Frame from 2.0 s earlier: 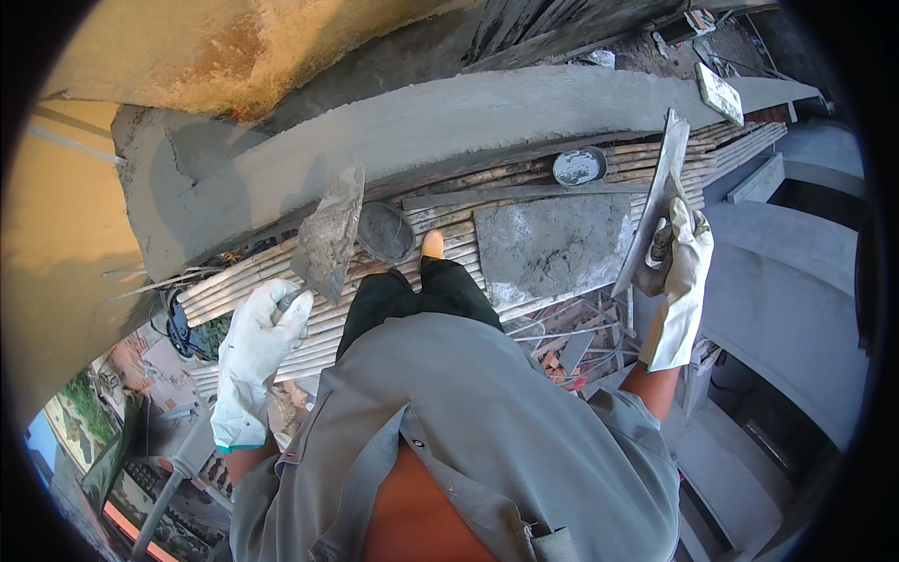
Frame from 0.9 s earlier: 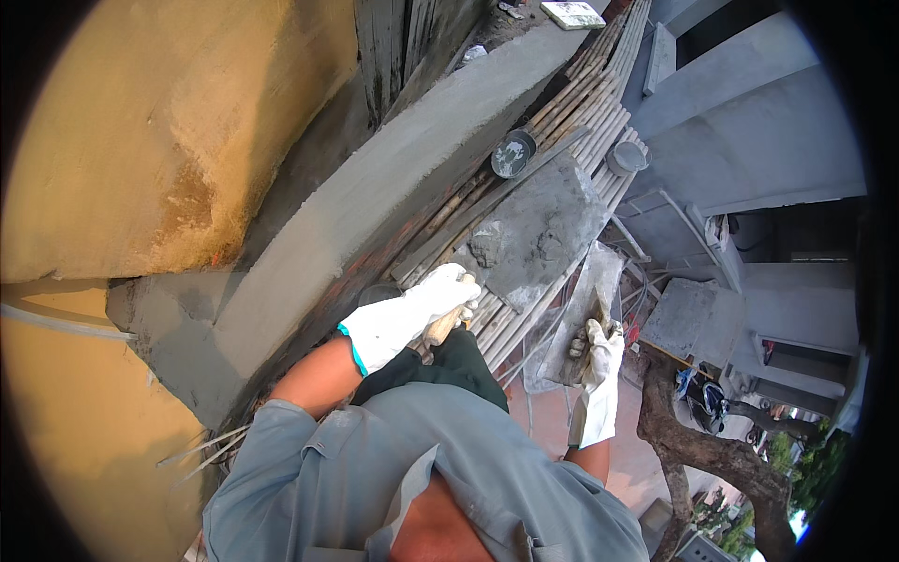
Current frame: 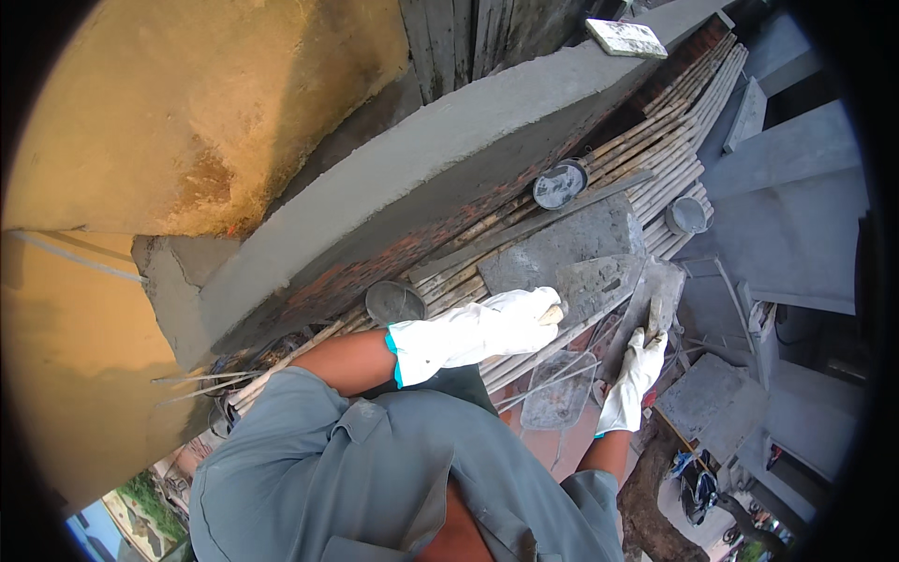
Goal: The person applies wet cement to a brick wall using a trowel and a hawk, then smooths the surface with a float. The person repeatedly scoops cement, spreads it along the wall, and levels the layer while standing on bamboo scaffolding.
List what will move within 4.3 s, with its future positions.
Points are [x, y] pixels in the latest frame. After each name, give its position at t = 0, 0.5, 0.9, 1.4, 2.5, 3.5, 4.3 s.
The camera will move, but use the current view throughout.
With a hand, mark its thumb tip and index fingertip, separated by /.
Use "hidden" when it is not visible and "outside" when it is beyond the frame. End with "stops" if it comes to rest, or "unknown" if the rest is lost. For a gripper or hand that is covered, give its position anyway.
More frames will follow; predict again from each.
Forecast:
pointed trowel with wooden handle: [583, 287] [205, 269] [167, 304] [141, 299] [456, 249] [452, 262] [480, 320]
rectangular steel plastering float: [648, 318] [513, 242] [403, 350] [518, 363] [530, 319] stops
long metal straightedge: [534, 223] [534, 223] [534, 223] [534, 223] [534, 223] [534, 223] [549, 257]
left hand: [551, 331]/[548, 310] [230, 306]/[231, 306] [178, 314]/[182, 322] [149, 316]/[151, 323] [446, 264]/[438, 260] [444, 265]/[439, 258] [472, 324]/[470, 319]
right hand: [641, 330]/[655, 327] [543, 280]/[548, 252] [436, 380]/[449, 355] [531, 364]/[538, 362] [529, 325]/[529, 326] [522, 320]/[524, 324] [544, 260]/[538, 255]

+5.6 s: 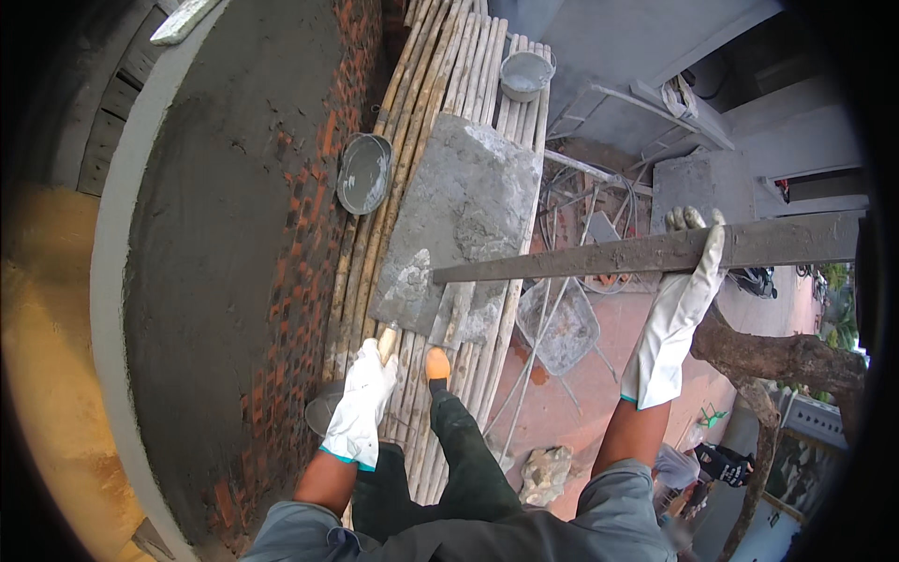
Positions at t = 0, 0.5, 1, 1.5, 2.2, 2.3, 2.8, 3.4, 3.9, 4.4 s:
pointed trowel with wooden handle: [402, 302] [678, 333] [422, 296] [475, 294] [527, 336] [588, 345] hidden [322, 387] [229, 467] outside
long metal straightedge: [653, 253] [621, 279] [614, 302] [634, 291] [834, 326] [838, 312] [786, 294] [714, 275] [538, 481] [384, 358]
left hand: [396, 357]/[376, 343] [600, 372]/[591, 367] [419, 309]/[411, 317] [470, 328]/[466, 325] [504, 380]/[500, 377] [545, 415]/[540, 399] unknown
right hand: [718, 235]/[713, 215] [793, 267]/[784, 247] [819, 303]/[826, 293] [796, 293]/[790, 274] unknown

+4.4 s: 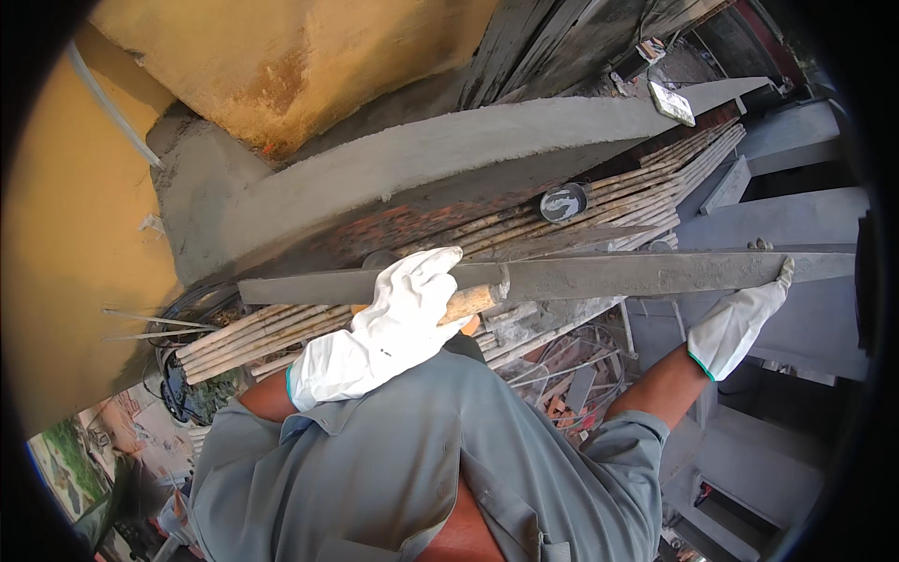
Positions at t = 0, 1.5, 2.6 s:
pointed trowel with wooden handle: [534, 250] [260, 223] [217, 226]
long metal straightedge: [583, 275] [436, 158] [399, 172]
left hand: [458, 315]/[448, 285] [233, 261]/[225, 233] [198, 284]/[189, 255]
right hand: [788, 261]/[768, 246] [522, 141]/[518, 148] [463, 180]/[455, 139]

